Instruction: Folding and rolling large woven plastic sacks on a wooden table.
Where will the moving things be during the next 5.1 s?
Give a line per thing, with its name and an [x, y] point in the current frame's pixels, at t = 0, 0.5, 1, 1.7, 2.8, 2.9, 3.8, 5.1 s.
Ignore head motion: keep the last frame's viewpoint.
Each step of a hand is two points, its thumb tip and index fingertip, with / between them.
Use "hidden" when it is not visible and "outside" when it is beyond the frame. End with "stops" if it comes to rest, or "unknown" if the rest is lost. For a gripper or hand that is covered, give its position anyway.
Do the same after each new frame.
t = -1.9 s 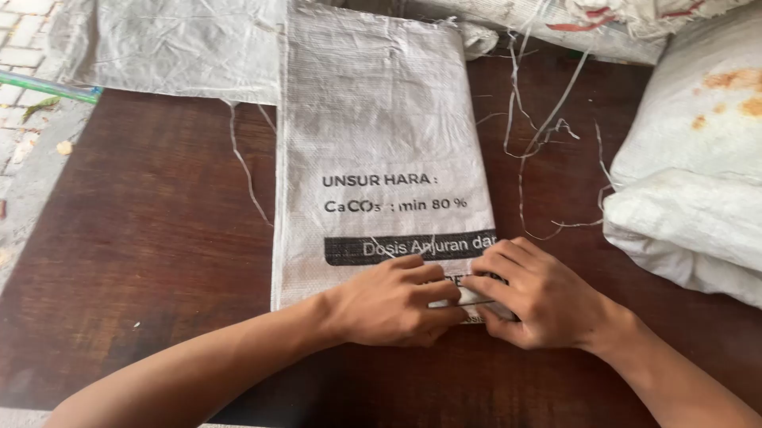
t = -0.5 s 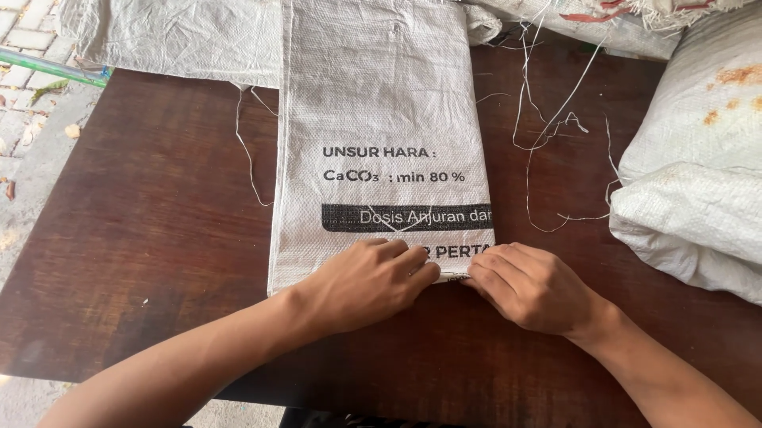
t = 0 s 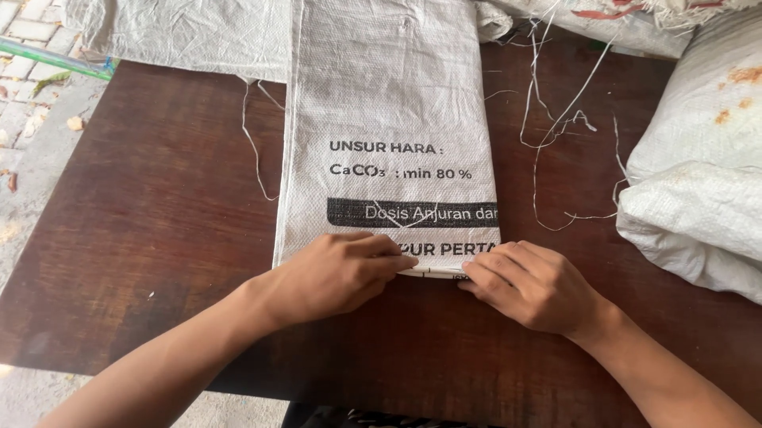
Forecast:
white woven sack with black print: [388, 138] [389, 143] [386, 148] [386, 150] [388, 154] stops
left hand: [389, 281]/[415, 260] [312, 294]/[337, 265] [286, 299]/[305, 269] [282, 283]/[283, 274] [284, 275]/[274, 268] [287, 274]/[282, 272] [330, 281]/[349, 268] [349, 287]/[337, 263]
right hand: [466, 288]/[472, 268] [465, 295]/[469, 286] [470, 297]/[464, 281] [491, 285]/[478, 273] [490, 274]/[475, 271] [495, 273]/[473, 276] [465, 291]/[468, 281] [470, 281]/[472, 269]

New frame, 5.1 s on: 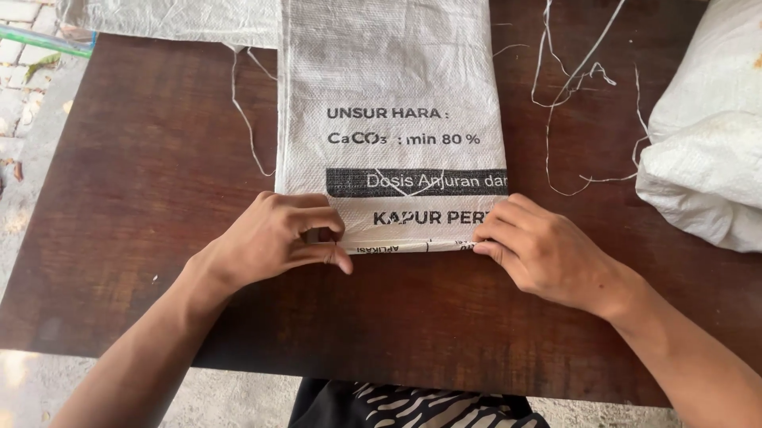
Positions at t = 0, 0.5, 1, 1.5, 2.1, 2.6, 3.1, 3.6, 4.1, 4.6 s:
left hand: [348, 266]/[335, 241] [332, 242]/[334, 237] [280, 258]/[315, 247] [289, 257]/[292, 239] [284, 238]/[275, 233] [283, 234]/[264, 234] [283, 232]/[273, 233] [279, 235]/[277, 229] [289, 251]/[275, 235] [279, 227]/[269, 226]
right hand: [477, 253]/[478, 241] [477, 246]/[479, 235] [477, 249]/[482, 239] [478, 244]/[483, 238] [487, 233]/[472, 231] [477, 237]/[475, 229] [478, 234]/[477, 229] [480, 228]/[480, 224] [474, 251]/[475, 232] [476, 228]/[477, 221]

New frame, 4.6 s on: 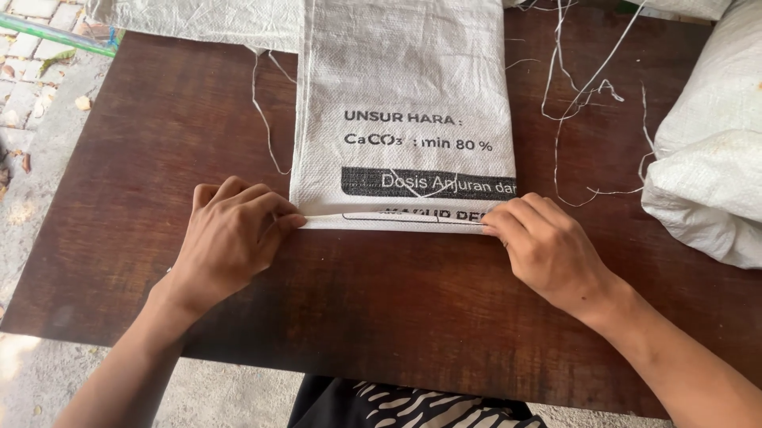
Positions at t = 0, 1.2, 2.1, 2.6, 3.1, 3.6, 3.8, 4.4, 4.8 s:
white woven sack with black print: [404, 115] [408, 114] [404, 112] [402, 109] [401, 105] [401, 105] [404, 103] [404, 98] [409, 93]
left hand: [296, 218]/[285, 217] [301, 230]/[297, 209] [296, 202]/[291, 203] [300, 202]/[284, 202] [298, 199]/[284, 200] [305, 224]/[298, 195] [306, 215]/[301, 192] [288, 184]/[302, 192] [297, 180]/[305, 177]
right hand: [488, 230]/[489, 223] [496, 218]/[490, 213] [487, 224]/[488, 211] [486, 210]/[494, 198] [500, 229]/[493, 208] [501, 218]/[505, 201] [504, 214]/[507, 202] [504, 224]/[505, 205] [512, 197]/[511, 188]

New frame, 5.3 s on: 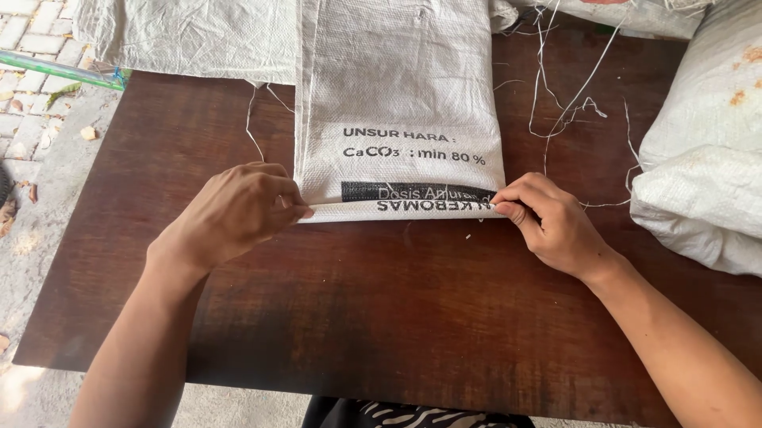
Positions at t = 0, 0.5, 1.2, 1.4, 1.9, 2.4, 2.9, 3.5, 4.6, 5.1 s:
white woven sack with black print: [398, 114] [395, 111] [391, 110] [391, 108] [392, 109] [391, 107] [393, 105] [391, 107] [400, 101] [401, 97]
left hand: [308, 210]/[296, 212] [308, 219]/[298, 213] [305, 219]/[293, 214] [306, 219]/[295, 215] [299, 206]/[297, 207] [292, 192]/[293, 193] [299, 207]/[297, 204] [303, 169]/[273, 197] [313, 171]/[304, 170] [320, 159]/[304, 153]
right hand: [495, 211]/[496, 203] [497, 204]/[504, 199] [491, 223]/[498, 198] [490, 223]/[499, 199] [492, 211]/[497, 192] [491, 209]/[499, 194] [490, 210]/[497, 190] [489, 206]/[494, 182] [499, 190]/[496, 176] [495, 196]/[494, 170]

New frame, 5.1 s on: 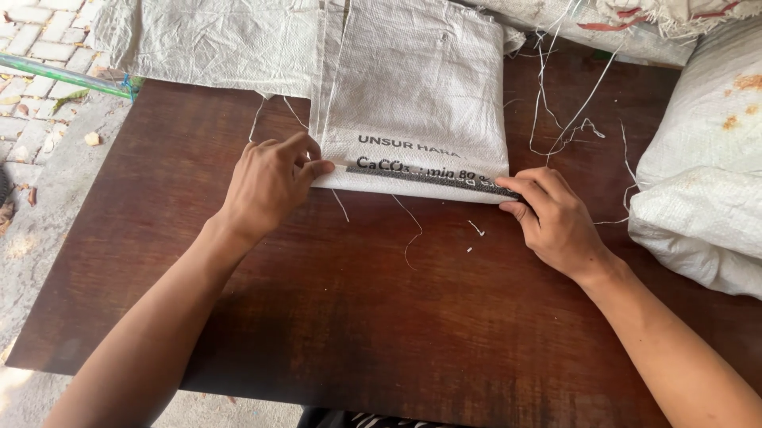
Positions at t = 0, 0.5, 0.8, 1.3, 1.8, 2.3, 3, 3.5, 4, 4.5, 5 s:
white woven sack with black print: [412, 109] [418, 108] [414, 107] [412, 111] [420, 119] [415, 122] [425, 120] [422, 127] [426, 133] [427, 138] [421, 147]
left hand: [330, 166]/[315, 160] [333, 189]/[319, 170] [328, 185]/[320, 179] [329, 169]/[295, 196] [347, 199]/[341, 168] [337, 179]/[326, 171] [351, 190]/[324, 156] [345, 167]/[319, 150] [348, 158]/[336, 140] [351, 191]/[356, 155] [343, 177]/[342, 150]
right hand: [500, 208]/[499, 183] [509, 199]/[503, 185] [505, 202]/[506, 184] [503, 208]/[503, 186] [512, 197]/[505, 188] [494, 221]/[501, 185] [510, 197]/[514, 177] [503, 211]/[513, 174] [510, 202]/[511, 181] [515, 196]/[510, 182] [496, 216]/[503, 176]

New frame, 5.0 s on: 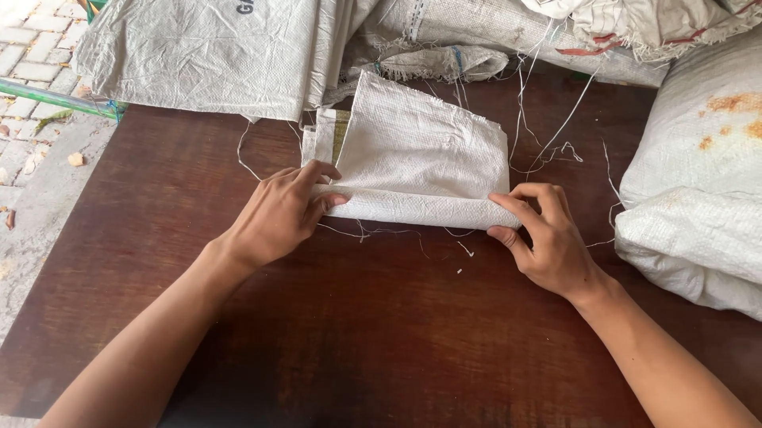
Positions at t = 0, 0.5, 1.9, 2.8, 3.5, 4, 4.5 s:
white woven sack with black print: [411, 169] [416, 173] [417, 182] [419, 200] [421, 209] [422, 214] [419, 218]
left hand: [334, 200]/[333, 173] [351, 229]/[332, 184] [349, 219]/[362, 190] [353, 221]/[347, 198] [367, 247]/[349, 192] [367, 248]/[345, 198] [367, 247]/[344, 204]
right hand: [486, 236]/[492, 197] [495, 232]/[499, 203] [484, 242]/[499, 204] [484, 252]/[499, 208] [491, 244]/[492, 213] [483, 260]/[496, 205] [479, 259]/[489, 213]

